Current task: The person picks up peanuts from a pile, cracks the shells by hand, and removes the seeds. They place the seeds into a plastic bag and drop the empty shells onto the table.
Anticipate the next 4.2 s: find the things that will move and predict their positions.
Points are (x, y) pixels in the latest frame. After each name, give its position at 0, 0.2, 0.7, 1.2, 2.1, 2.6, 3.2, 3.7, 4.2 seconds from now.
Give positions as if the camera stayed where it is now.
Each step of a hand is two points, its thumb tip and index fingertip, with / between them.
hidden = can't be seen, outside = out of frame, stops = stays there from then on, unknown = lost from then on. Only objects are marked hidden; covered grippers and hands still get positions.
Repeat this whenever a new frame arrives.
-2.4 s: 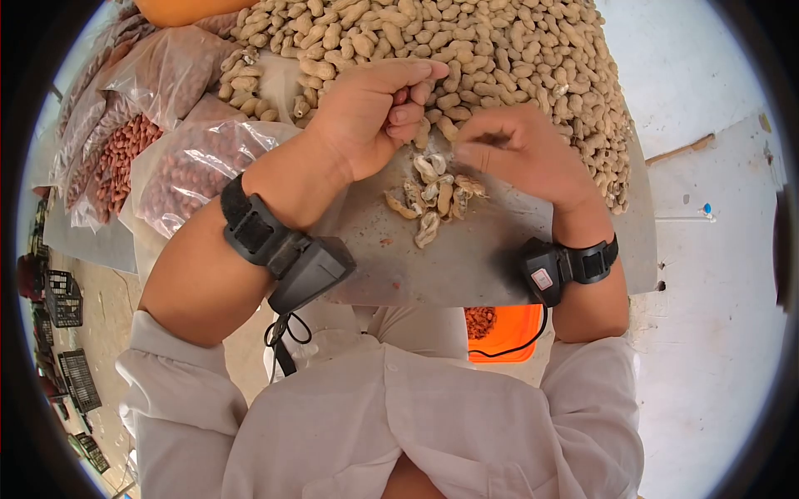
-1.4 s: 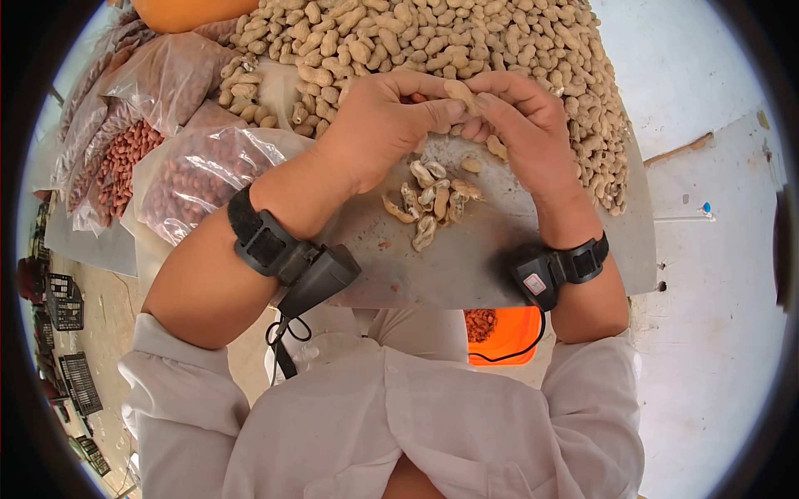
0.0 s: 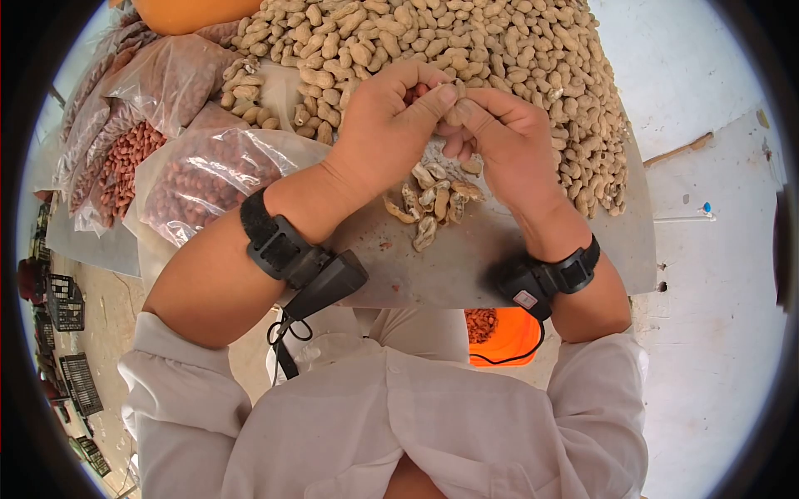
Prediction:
handful of red peanut seeds: (417, 92) (411, 90) (411, 118) (413, 121) (379, 91) (383, 92) (420, 104) (426, 113) (431, 115)
tan peanut pod: (454, 100) (456, 96) (440, 105) (470, 83) (423, 162) (428, 165) (428, 165) hidden hidden
left hand: (451, 92)/(455, 92) (443, 81)/(452, 84) (422, 83)/(432, 101) (427, 88)/(443, 99) (367, 48)/(408, 57) (382, 49)/(414, 58) (465, 111)/(470, 101) (455, 122)/(455, 113) (460, 128)/(455, 125)
right hand: (460, 107)/(448, 114) (473, 98)/(457, 98) (454, 116)/(453, 94) (480, 98)/(478, 75) (422, 157)/(422, 153) (431, 152)/(430, 144) (482, 97)/(472, 77) (474, 101)/(464, 100) (472, 104)/(463, 104)

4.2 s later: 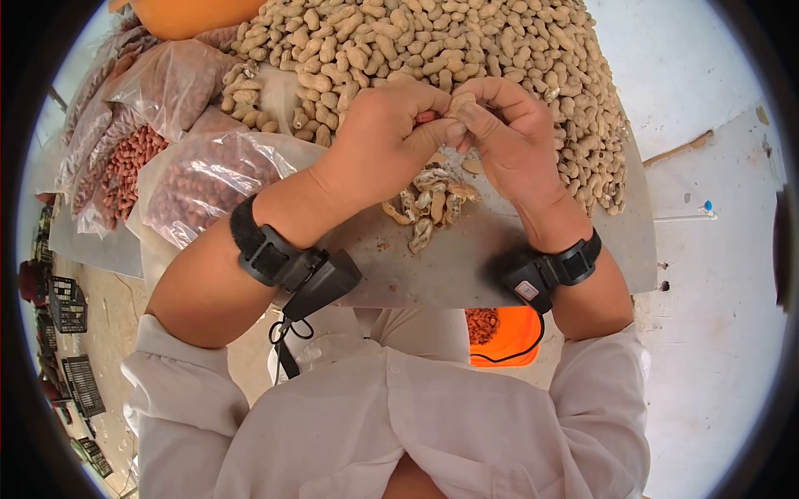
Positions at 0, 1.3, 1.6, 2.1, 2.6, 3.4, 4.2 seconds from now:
handful of red peanut seeds: (426, 117) (419, 104) (413, 96) (410, 123) (399, 117) (390, 114) (407, 102)
tan peanut pod: (461, 106) (456, 97) (460, 92) (445, 92) (476, 92) hidden hidden
tan peanut pod: hidden hidden hidden hidden hidden (475, 129) (452, 104)
left hand: (454, 129)/(450, 126) (451, 116)/(449, 109) (449, 96)/(453, 100) (422, 81)/(432, 105) (414, 75)/(426, 87) (412, 71)/(431, 75) (448, 107)/(450, 101)
right hand: (465, 105)/(457, 105) (461, 106)/(457, 91) (470, 100)/(463, 85) (456, 112)/(458, 88) (481, 101)/(478, 82) (482, 131)/(479, 122) (457, 120)/(452, 96)

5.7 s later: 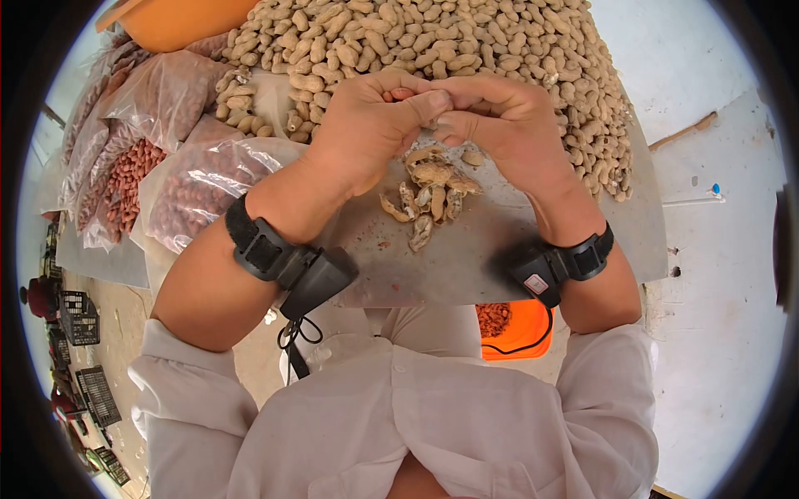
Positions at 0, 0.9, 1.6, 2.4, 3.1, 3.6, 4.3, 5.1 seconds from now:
clear plastic bag of peanut seeds: (212, 192) (212, 192) (212, 192) (212, 192) (212, 192) (212, 192) (212, 192) (249, 218)
handful of red peanut seeds: (401, 95) (391, 87) (408, 124) (376, 87) (341, 51) (363, 254) (336, 260) (289, 183)
tan peanut pod: (437, 112) (441, 87) (432, 93) (463, 149) (484, 174) stops
left hand: (438, 96)/(443, 96) (421, 76)/(436, 88) (422, 92)/(411, 111) (388, 54)/(407, 60) (352, 15)/(378, 23) (377, 214)/(399, 212) (344, 221)/(362, 210) (283, 141)/(302, 144)
right hand: (444, 115)/(435, 98) (457, 100)/(452, 69) (444, 109)/(437, 83) (469, 127)/(454, 123) (478, 157)/(485, 164) (476, 134)/(468, 125) (490, 141)/(478, 135) (487, 149)/(467, 134)

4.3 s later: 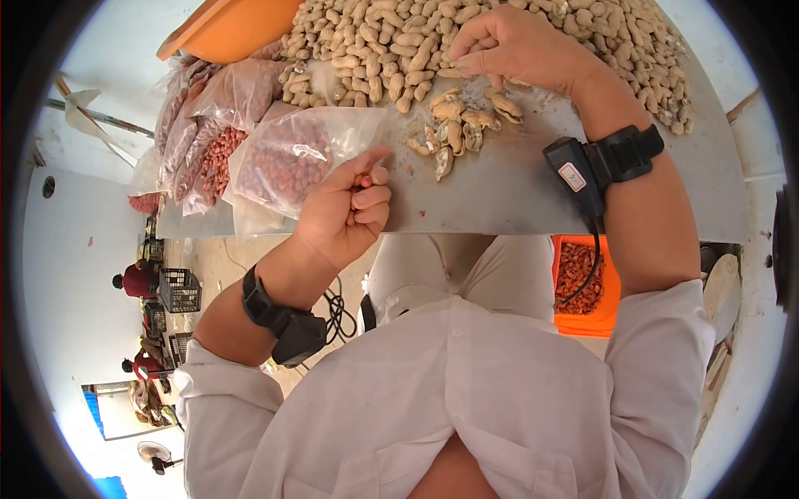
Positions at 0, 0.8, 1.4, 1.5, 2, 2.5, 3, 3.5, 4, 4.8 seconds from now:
clear plastic bag of peanut seeds: (295, 162) (303, 165) (307, 166) (307, 167) (310, 168) (310, 166) (308, 165) (307, 172) (306, 171) (261, 148)
handful of red peanut seeds: (360, 186) (318, 130) hidden hidden hidden (317, 179) (325, 171) (325, 171) (325, 171) hidden
left hand: (365, 155)/(387, 147) (314, 104)/(331, 104) (353, 146)/(349, 148) (356, 150)/(352, 147) (312, 159)/(313, 155) (300, 154)/(303, 151) (302, 165)/(300, 149) (307, 157)/(316, 136) (301, 155)/(325, 139) (433, 29)/(439, 15)
right hand: (464, 64)/(465, 65) (463, 71)/(458, 67) (468, 78)/(465, 74) (467, 78)/(464, 73) (470, 81)/(468, 77) (474, 86)/(469, 76) (474, 85)/(472, 76) (471, 81)/(467, 73) (472, 83)/(471, 76) (496, 55)/(487, 44)

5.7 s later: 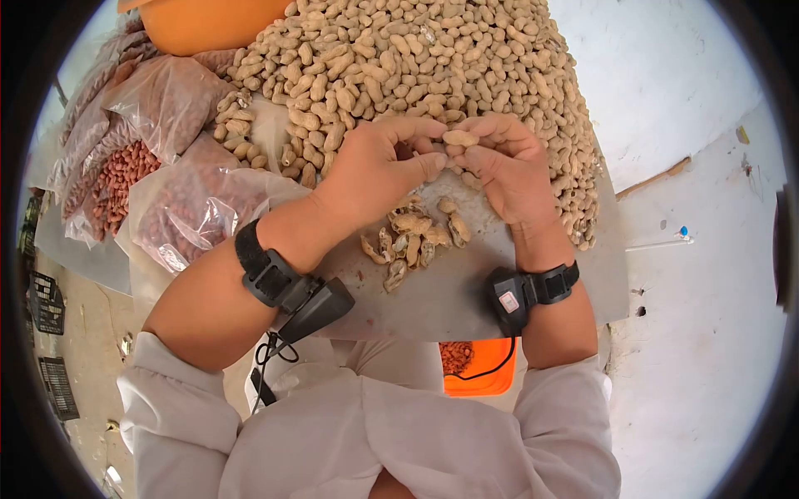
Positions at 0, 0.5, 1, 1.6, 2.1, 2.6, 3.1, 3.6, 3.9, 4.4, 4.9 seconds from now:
tan peanut pod: (459, 138) (448, 141) (441, 141) (440, 152) (443, 151) (440, 155) (442, 150) (448, 144) (434, 138) (428, 160) (449, 162)
left hand: (437, 159)/(442, 136) (441, 147)/(447, 131) (435, 150)/(437, 142) (434, 154)/(437, 155) (438, 157)/(440, 156) (432, 156)/(433, 157) (435, 149)/(438, 147) (432, 140)/(442, 143) (422, 132)/(440, 132) (410, 131)/(433, 147) (416, 138)/(426, 155)
right hand: (472, 147)/(472, 130) (463, 147)/(454, 130) (446, 156)/(438, 146) (446, 163)/(440, 159) (447, 165)/(442, 162) (444, 173)/(438, 175) (448, 160)/(439, 170) (464, 144)/(447, 149) (448, 152)/(445, 139) (442, 164)/(437, 146) (450, 176)/(448, 160)

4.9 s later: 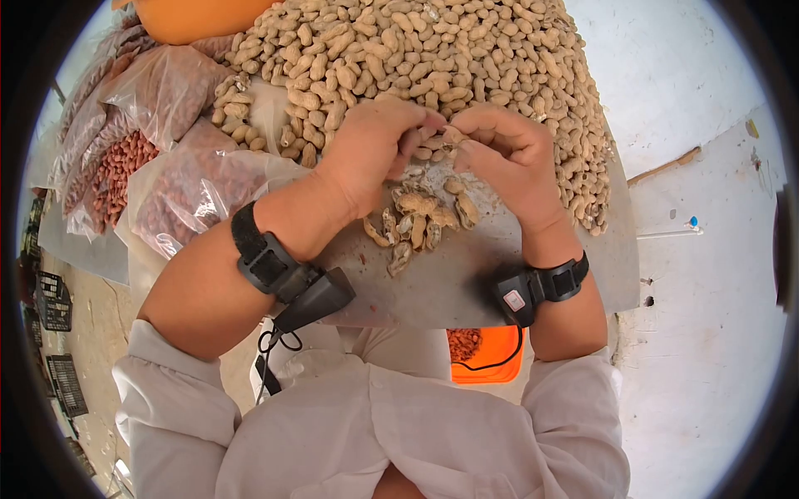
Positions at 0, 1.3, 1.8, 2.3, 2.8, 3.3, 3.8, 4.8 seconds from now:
tan peanut pod: (454, 136) (432, 211) stops
tan peanut pod: hidden hidden (447, 149) (452, 128) (439, 120) (435, 126) (450, 111) (458, 161)
left hand: (420, 113)/(431, 131) (433, 109)/(452, 147) (423, 102)/(443, 122) (450, 123)/(450, 114) (438, 122)/(440, 115) (433, 123)/(434, 119) (425, 113)/(436, 108) (396, 96)/(418, 91)
right hand: (457, 153)/(454, 136) (445, 167)/(447, 149) (453, 160)/(452, 148) (466, 127)/(455, 118) (447, 137)/(445, 124) (440, 138)/(442, 134) (461, 116)/(449, 108) (470, 169)/(466, 159)

